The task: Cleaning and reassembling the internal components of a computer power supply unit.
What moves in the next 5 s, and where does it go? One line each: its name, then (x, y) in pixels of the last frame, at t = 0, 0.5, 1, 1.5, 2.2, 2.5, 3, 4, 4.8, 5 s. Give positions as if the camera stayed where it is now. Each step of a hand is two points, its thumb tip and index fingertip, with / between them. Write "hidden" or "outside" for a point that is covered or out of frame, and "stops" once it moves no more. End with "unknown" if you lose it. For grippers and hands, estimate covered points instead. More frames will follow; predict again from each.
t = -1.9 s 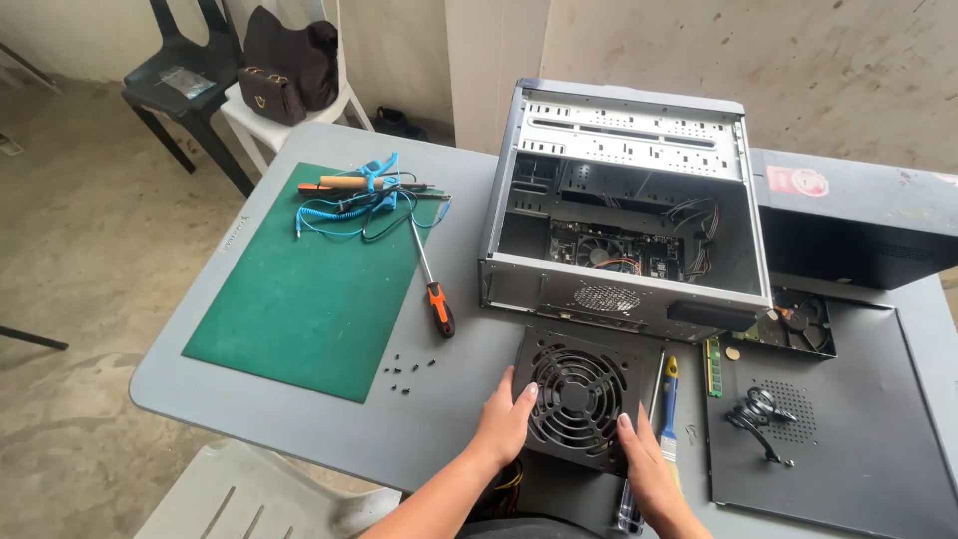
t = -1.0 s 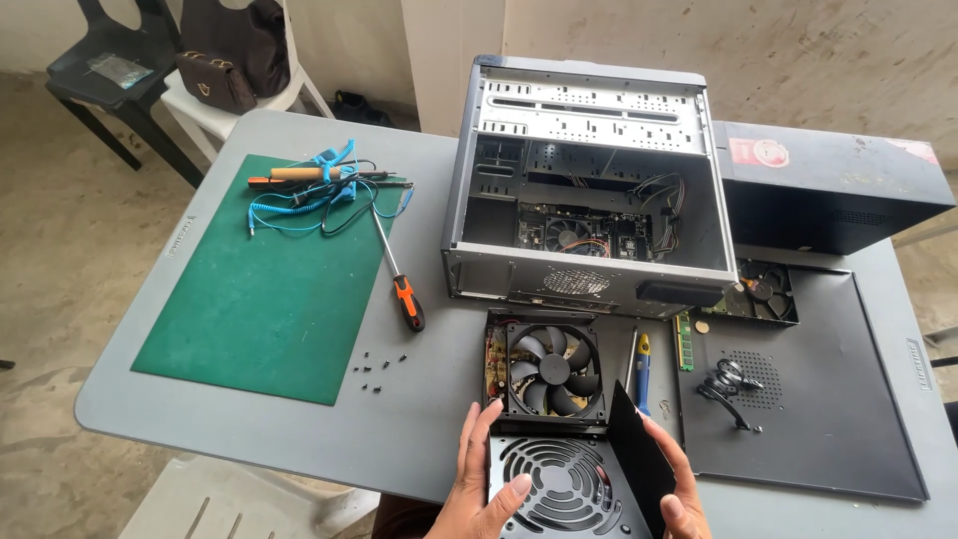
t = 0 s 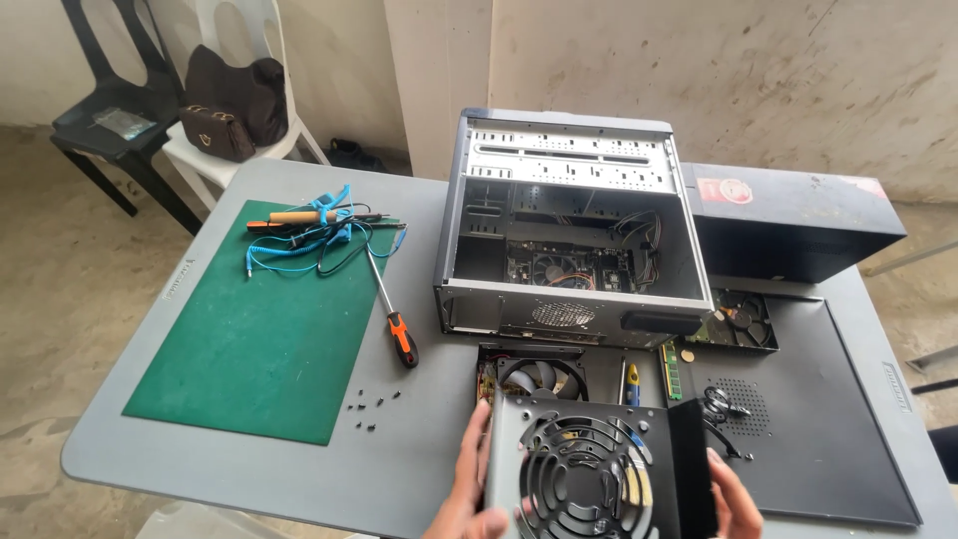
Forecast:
black metal power supply cover with fan grille: (591, 472) (462, 446) (401, 408) (427, 392) (366, 360) (278, 322) (279, 333) (236, 360) (259, 312) (259, 317)
paintbrush with blue and yellow handle: (632, 386) (632, 386) (563, 423) (533, 404) (197, 441) outside outside outside outside outside
left hand: (494, 509)/(480, 406) (408, 485)/(371, 410) (355, 458)/(305, 396) (359, 478)/(327, 378) (302, 442)/(270, 353) (230, 420)/(189, 341) (198, 414)/(208, 327) (178, 462)/(192, 346) (149, 423)/(181, 325) (184, 430)/(182, 325)
right hand: (704, 497)/(707, 467) (625, 428)/(637, 419) (599, 429)/(609, 440) (728, 429)/(669, 405) (357, 474)/(336, 458) (359, 437)/(312, 413) (225, 430)/(222, 412) (276, 312)/(253, 297) (238, 415)/(214, 396) (282, 356)/(266, 327)

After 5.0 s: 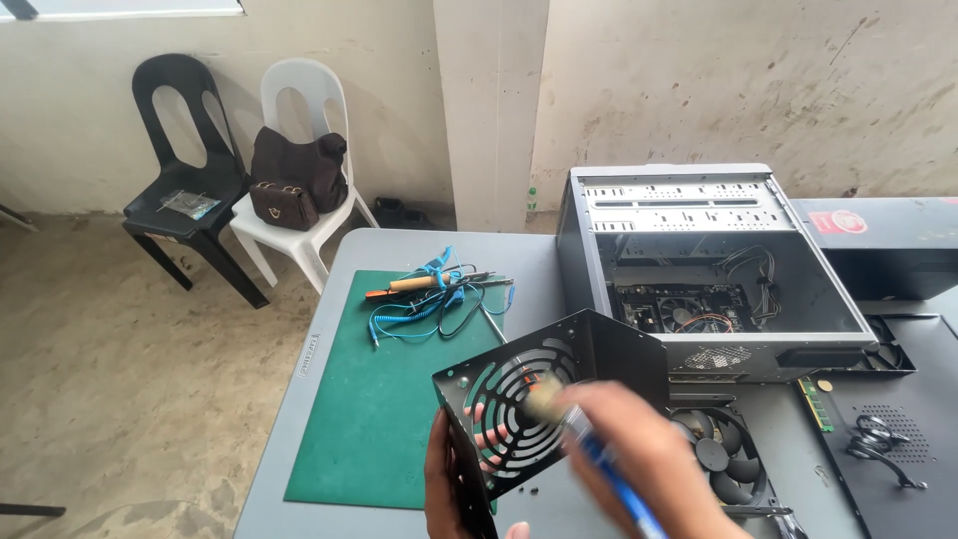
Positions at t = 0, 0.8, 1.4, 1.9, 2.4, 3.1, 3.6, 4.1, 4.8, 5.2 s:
black metal power supply cover with fan grille: (536, 397) (545, 401) (586, 403) (528, 396) (528, 380) (509, 394) (576, 442) (412, 407) (412, 397) (412, 397)
paintbrush with blue and yellow handle: (588, 443) (600, 472) (549, 478) (610, 439) (619, 447) (537, 500) (552, 484) (717, 509) outside outside
left hand: (525, 518)/(442, 409) (525, 516)/(446, 401) (515, 518)/(469, 404) (491, 516)/(420, 404) (489, 486)/(430, 387) (500, 486)/(419, 401) (532, 526)/(471, 436) (366, 398)/(362, 377) (672, 491)/(653, 424) (665, 464)/(641, 410)
right hand: (570, 434)/(555, 406) (588, 476)/(560, 455) (538, 479)/(521, 472) (597, 426)/(589, 412) (604, 440)/(600, 425) (536, 506)/(510, 502) (521, 481)/(523, 498) (705, 513)/(689, 521) outside outside

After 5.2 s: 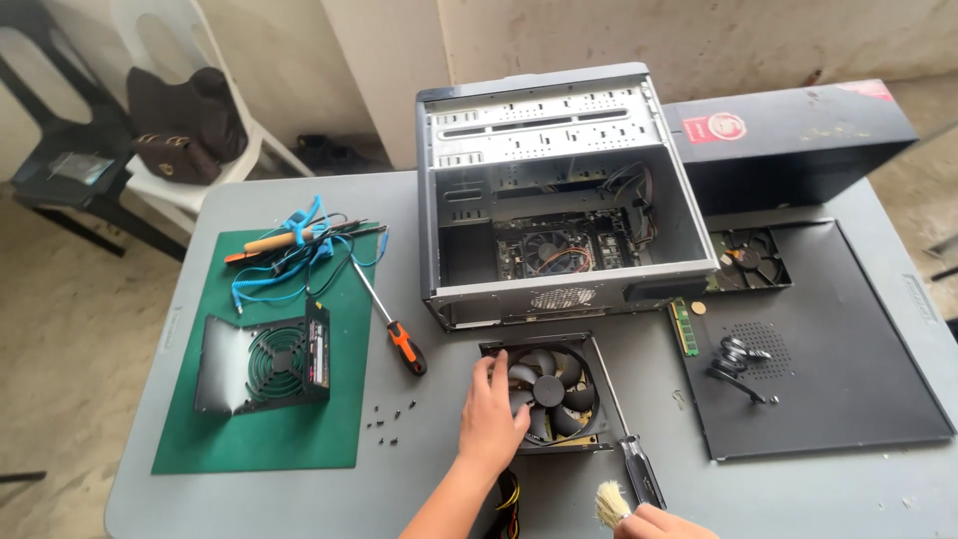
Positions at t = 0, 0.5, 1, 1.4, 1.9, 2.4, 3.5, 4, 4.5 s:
paintbrush with blue and yellow handle: (617, 512) (628, 473) (608, 384) (634, 405) (633, 417) (636, 414) (478, 446) (479, 426) (416, 475)
black cooling fan with red wire: (549, 392) (512, 409) (548, 415) (573, 421) (572, 428) (566, 430) (325, 391) (297, 393) (244, 391)
left hand: (525, 406)/(502, 356) (469, 412)/(480, 374) (498, 416)/(514, 386) (489, 410)/(486, 393) (477, 403)/(489, 400) (474, 391)/(485, 389) (363, 410)/(362, 360) (327, 402)/(329, 361) (288, 399)/(290, 361)
right hand: outside (614, 491)/(613, 484) (589, 413)/(597, 425) (609, 428)/(616, 445) (606, 439)/(611, 460) (612, 440)/(600, 463) (411, 407)/(388, 426) (397, 398)/(379, 424) (322, 467)/(332, 484)

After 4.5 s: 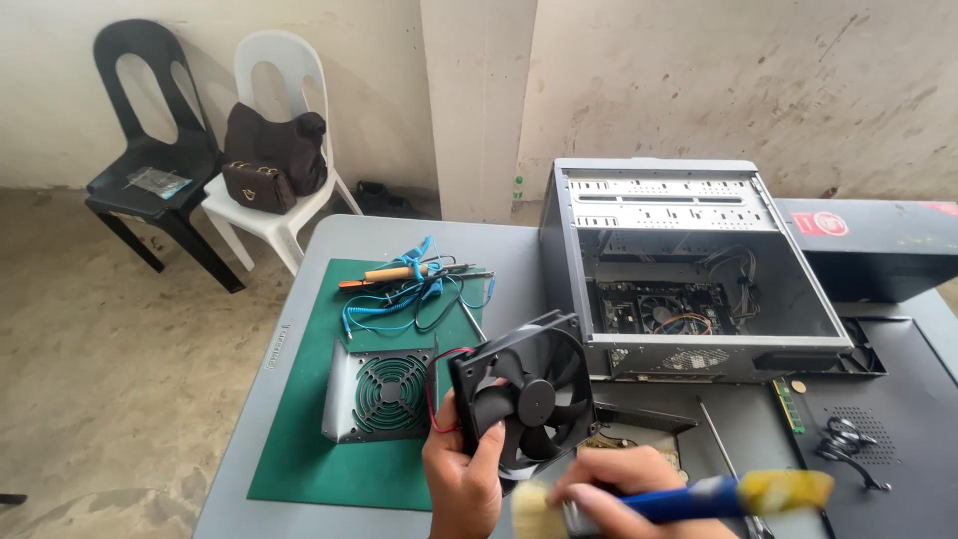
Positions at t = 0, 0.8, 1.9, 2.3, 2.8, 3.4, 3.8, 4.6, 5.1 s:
paintbrush with blue and yellow handle: (674, 505) (640, 524) (662, 466) (603, 491) (607, 480) (609, 493) (671, 480) (724, 496) (660, 522)
black cooling fan with red wire: (527, 400) (523, 394) (520, 382) (537, 393) (530, 388) (521, 392) (540, 394) (568, 429) (568, 436)
left hand: (498, 420)/(496, 384) (478, 422)/(480, 401) (485, 426)/(486, 412) (499, 418)/(507, 401) (490, 406)/(499, 373) (479, 405)/(490, 379) (524, 436)/(515, 404) (547, 469)/(561, 429) (536, 494)/(563, 445)
right hand: (567, 489)/(560, 510) (530, 523)/(537, 510) (643, 478)/(627, 455) (588, 522)/(581, 500) (606, 501)/(601, 513) (611, 509)/(597, 524) (701, 520)/(670, 468) (636, 466)/(634, 458) (601, 537)/(613, 515)

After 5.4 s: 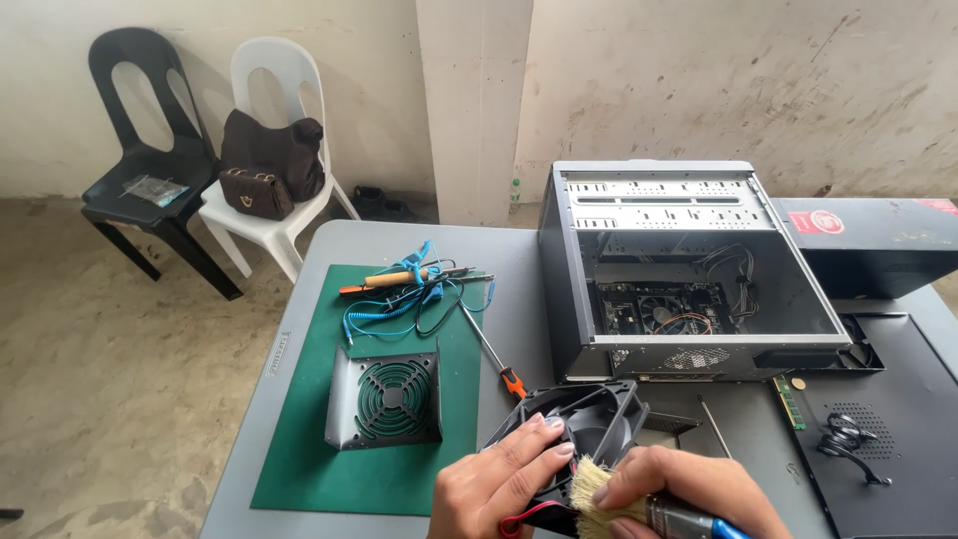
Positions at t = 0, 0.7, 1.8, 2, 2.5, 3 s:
paintbrush with blue and yellow handle: (666, 517) (661, 509) (661, 503) (705, 490) (687, 509) (697, 503)
black cooling fan with red wire: (576, 442) (566, 499) (559, 467) (561, 466) (560, 471) (572, 488)
left hand: (548, 507)/(568, 450) (586, 508)/(578, 465) (508, 472)/(526, 408) (512, 492)/(529, 410) (564, 497)/(520, 412) (570, 500)/(530, 419)
right hand: (616, 503)/(614, 503) (635, 529)/(620, 503) (603, 493)/(615, 495) (632, 481)/(628, 470) (624, 489)/(632, 484) (642, 488)/(647, 496)

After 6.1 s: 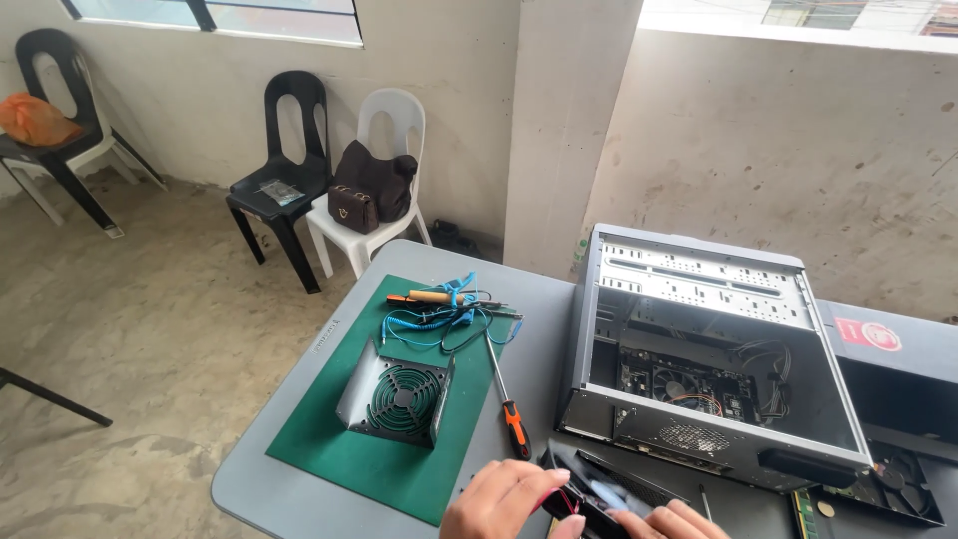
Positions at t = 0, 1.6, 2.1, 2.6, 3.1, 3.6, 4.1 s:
paintbrush with blue and yellow handle: hidden hidden hidden hidden outside (857, 509) (760, 436)
black cooling fan with red wire: (591, 497) (587, 437) (616, 469) (627, 493) (632, 471) (599, 450) (584, 457)
left hand: (579, 504)/(564, 478) (579, 464)/(556, 492) (588, 471)/(574, 470) (581, 460)/(609, 444) (591, 477)/(599, 424) (562, 445)/(545, 419) (591, 482)/(559, 431)

